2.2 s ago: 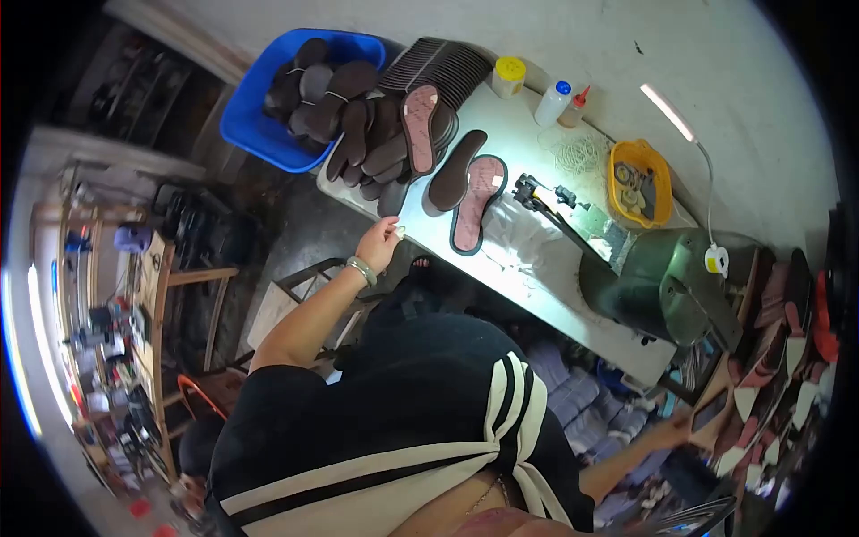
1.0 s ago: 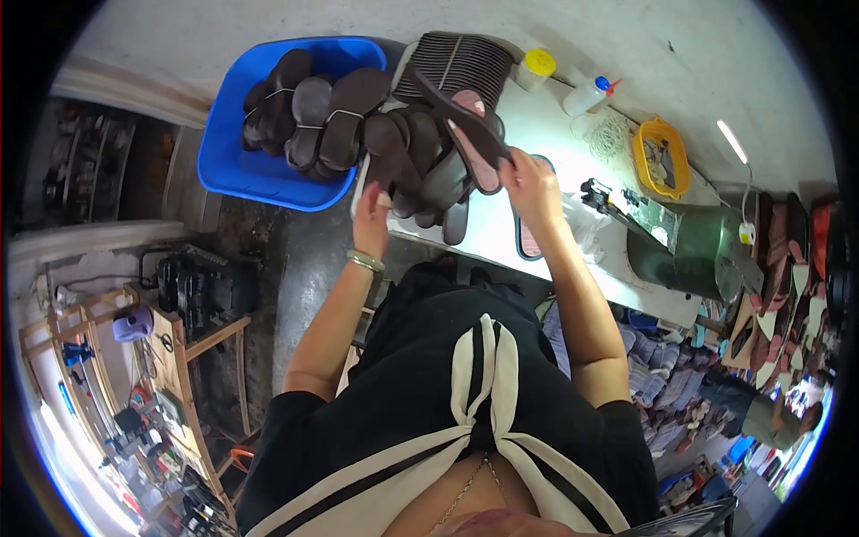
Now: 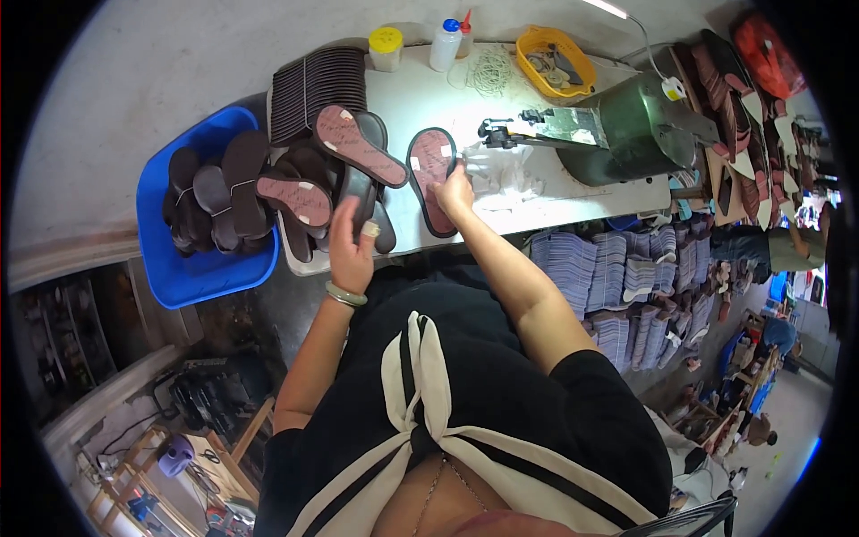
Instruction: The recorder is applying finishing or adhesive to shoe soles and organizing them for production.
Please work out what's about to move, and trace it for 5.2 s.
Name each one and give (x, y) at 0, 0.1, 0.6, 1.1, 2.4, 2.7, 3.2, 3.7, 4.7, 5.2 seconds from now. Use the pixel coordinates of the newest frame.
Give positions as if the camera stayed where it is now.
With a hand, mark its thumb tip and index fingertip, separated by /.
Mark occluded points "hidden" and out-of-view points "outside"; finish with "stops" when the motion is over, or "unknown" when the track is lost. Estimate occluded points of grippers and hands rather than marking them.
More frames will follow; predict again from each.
pink-backed sole with dark rim: (434, 179) (437, 174) (458, 183) (482, 128) (471, 122) (464, 133) (463, 173) (502, 182) (498, 131) (487, 130)
left hand: (372, 225)/(356, 200) (396, 227)/(387, 203) (455, 185)/(462, 184) (484, 132)/(486, 129) (496, 123)/(498, 116) (492, 127)/(499, 121) (503, 132)/(498, 119) (508, 136)/(492, 123) (481, 87)/(462, 82) (495, 132)/(504, 116)
right hand: (433, 186)/(461, 164) (435, 182)/(455, 167) (476, 198)/(469, 188) (486, 182)/(507, 138) (509, 135)/(493, 152) (514, 136)/(501, 156) (515, 138)/(506, 155) (528, 169)/(519, 181) (507, 168)/(493, 174) (510, 144)/(500, 156)

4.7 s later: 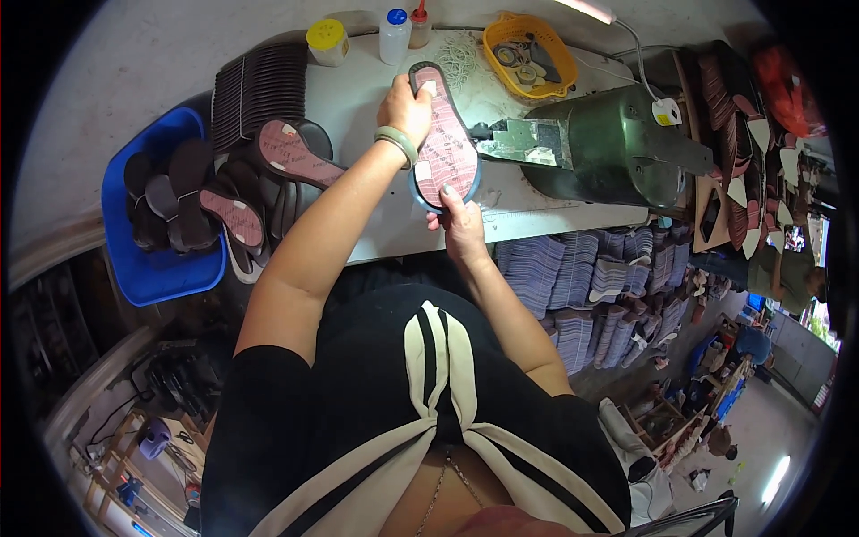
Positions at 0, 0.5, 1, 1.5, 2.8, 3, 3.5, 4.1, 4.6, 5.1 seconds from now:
pink-backed sole with dark rim: (443, 141) (430, 140) (415, 145) (410, 168) (456, 144) (385, 146) (340, 146) (386, 162) (355, 171) (367, 164)
left hand: (429, 88)/(409, 80) (437, 144)/(453, 122) (438, 139)/(438, 115) (439, 143)/(425, 118) (442, 104)/(410, 99) (342, 138)/(310, 124) (247, 240)/(240, 209) (212, 192)/(215, 167) (326, 185)/(287, 169) (352, 186)/(309, 179)
right hand: (446, 188)/(432, 192) (454, 158)/(442, 170) (455, 156)/(447, 171) (460, 148)/(452, 169) (471, 179)/(464, 165) (415, 180)/(409, 165) (357, 180)/(372, 134) (378, 183)/(395, 150) (353, 179)/(358, 172) (368, 176)/(367, 162)

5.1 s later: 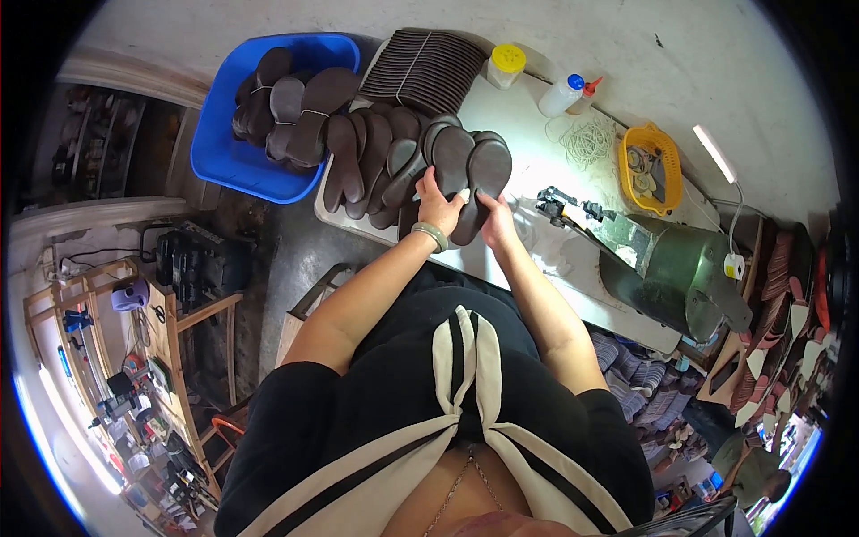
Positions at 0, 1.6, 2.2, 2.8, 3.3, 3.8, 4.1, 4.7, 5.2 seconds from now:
large stack of brown soles: (383, 161) (384, 159) (386, 160) (402, 170) (375, 184) (365, 180) (383, 167) (362, 171) (373, 173)
small stack of brown soles: (470, 181) (492, 209) (482, 203) stops
left hand: (462, 194)/(430, 167) (442, 205)/(443, 174) (414, 221)/(401, 182) (392, 192)/(360, 161) (337, 177)/(366, 178) (330, 183)/(343, 175) (371, 176)/(347, 172) (340, 179)/(347, 178) (339, 177)/(348, 178)
right hand: (478, 193)/(482, 182) (484, 228)/(524, 213) (434, 201)/(457, 192) (425, 185)/(448, 171) (376, 202)/(405, 179) (385, 172)/(394, 167) (429, 175)/(454, 169) (381, 184)/(409, 156) (442, 165)/(447, 165)

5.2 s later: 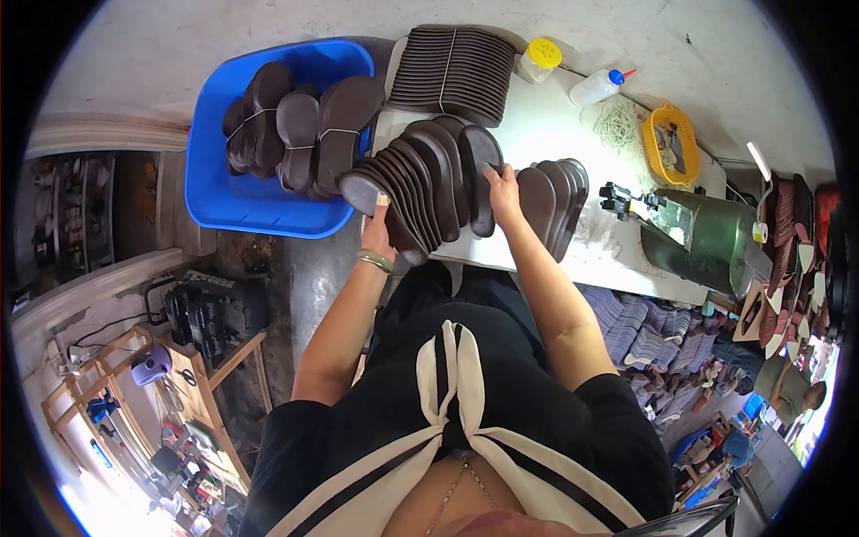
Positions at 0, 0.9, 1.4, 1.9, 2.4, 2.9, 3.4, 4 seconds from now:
large stack of brown soles: (413, 188) (390, 220) (401, 211) (398, 211) (424, 204) (425, 197) (440, 223) (492, 224)
left hand: (379, 199)/(383, 197) (360, 228)/(381, 215) (381, 229)/(364, 217) (377, 229)/(362, 220) (409, 222)/(391, 201) (409, 202)/(397, 188) (441, 252)/(443, 218) (466, 226)/(423, 198)
right hand: (487, 168)/(489, 167) (412, 209)/(415, 184) (462, 179)/(474, 150) (455, 175)/(450, 168) (472, 207)/(471, 189) (445, 204)/(476, 172) (471, 253)/(502, 199) (547, 180)/(574, 168)

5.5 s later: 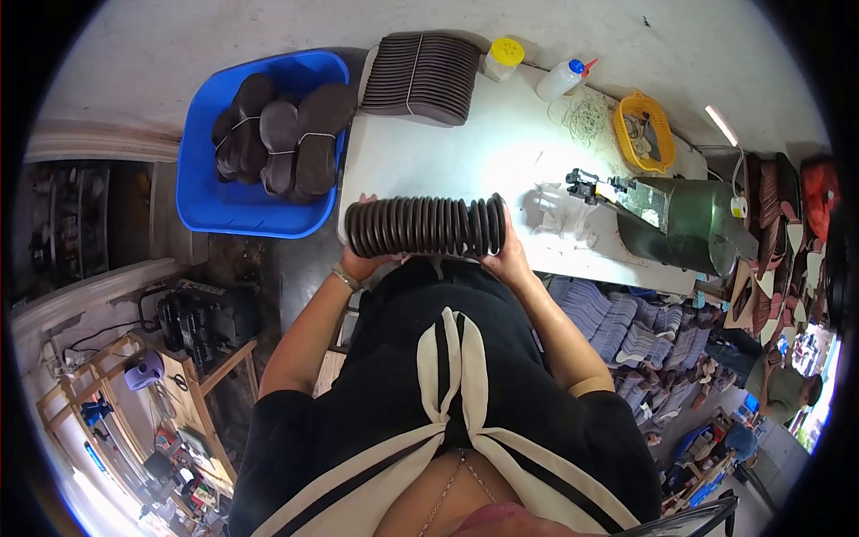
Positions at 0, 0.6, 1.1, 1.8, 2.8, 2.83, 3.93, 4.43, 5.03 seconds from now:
large stack of brown soles: (424, 227) (418, 193) (418, 198) (422, 211) (425, 225) (425, 225) (419, 206) (420, 68) (424, 57)
white rubber band: hidden hidden hidden (549, 113) (407, 166) (411, 163) (419, 213) (418, 68) (425, 54)
left hand: (404, 243)/(395, 207) (392, 222)/(387, 179) (403, 165)/(396, 155) (416, 174)/(411, 158) (410, 176)/(415, 171) (410, 177)/(415, 175) (379, 186)/(381, 180) (399, 104)/(402, 106) (235, 163)/(232, 159)
right hand: (472, 251)/(501, 197) (450, 235)/(493, 180) (436, 225)/(469, 205) (545, 117)/(550, 120) (410, 165)/(404, 163) (414, 160)/(409, 159) (457, 202)/(469, 186) (412, 35)/(425, 5) (314, 99)/(313, 81)

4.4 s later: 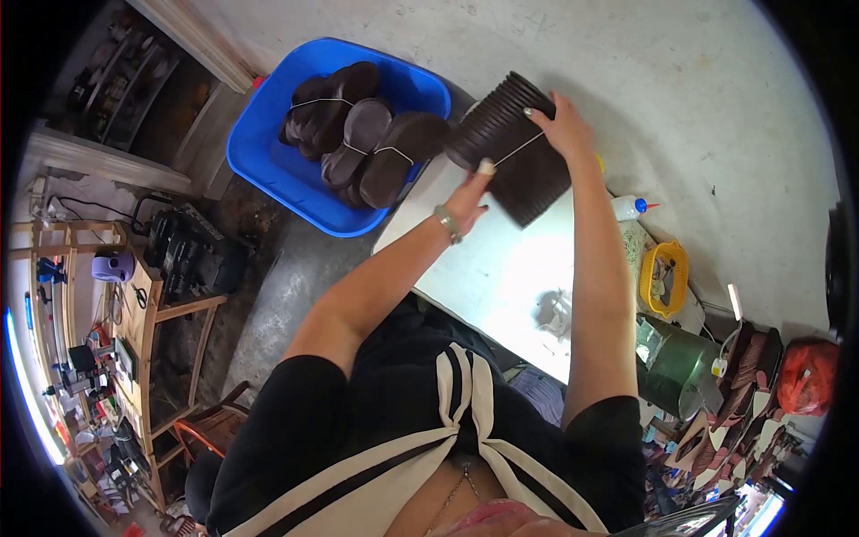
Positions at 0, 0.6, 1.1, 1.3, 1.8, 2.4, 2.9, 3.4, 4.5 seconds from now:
bundle of blue-edged soles: (338, 105) (338, 105) (350, 119) (352, 115) (368, 151) (473, 270) (473, 269) (493, 277) (545, 306)
white rubber band: hidden (342, 105) (356, 121) (356, 120) (357, 185) (479, 276) (464, 309) (574, 352) hidden
left hand: (487, 172)/(483, 171) (307, 135)/(306, 130) (350, 100)/(342, 102) (347, 100)/(339, 96) (319, 167)/(326, 139) (480, 256)/(442, 212) (514, 247)/(500, 207) (523, 273)/(523, 229) (501, 280)/(493, 251)
right hand: (527, 116)/(549, 95) (416, 124)/(423, 107) (338, 139)/(374, 127) (337, 140)/(375, 129) (398, 187)/(400, 180) (499, 291)/(512, 266) (472, 336)/(471, 329) (572, 361)/(573, 353) (510, 298)/(510, 290)

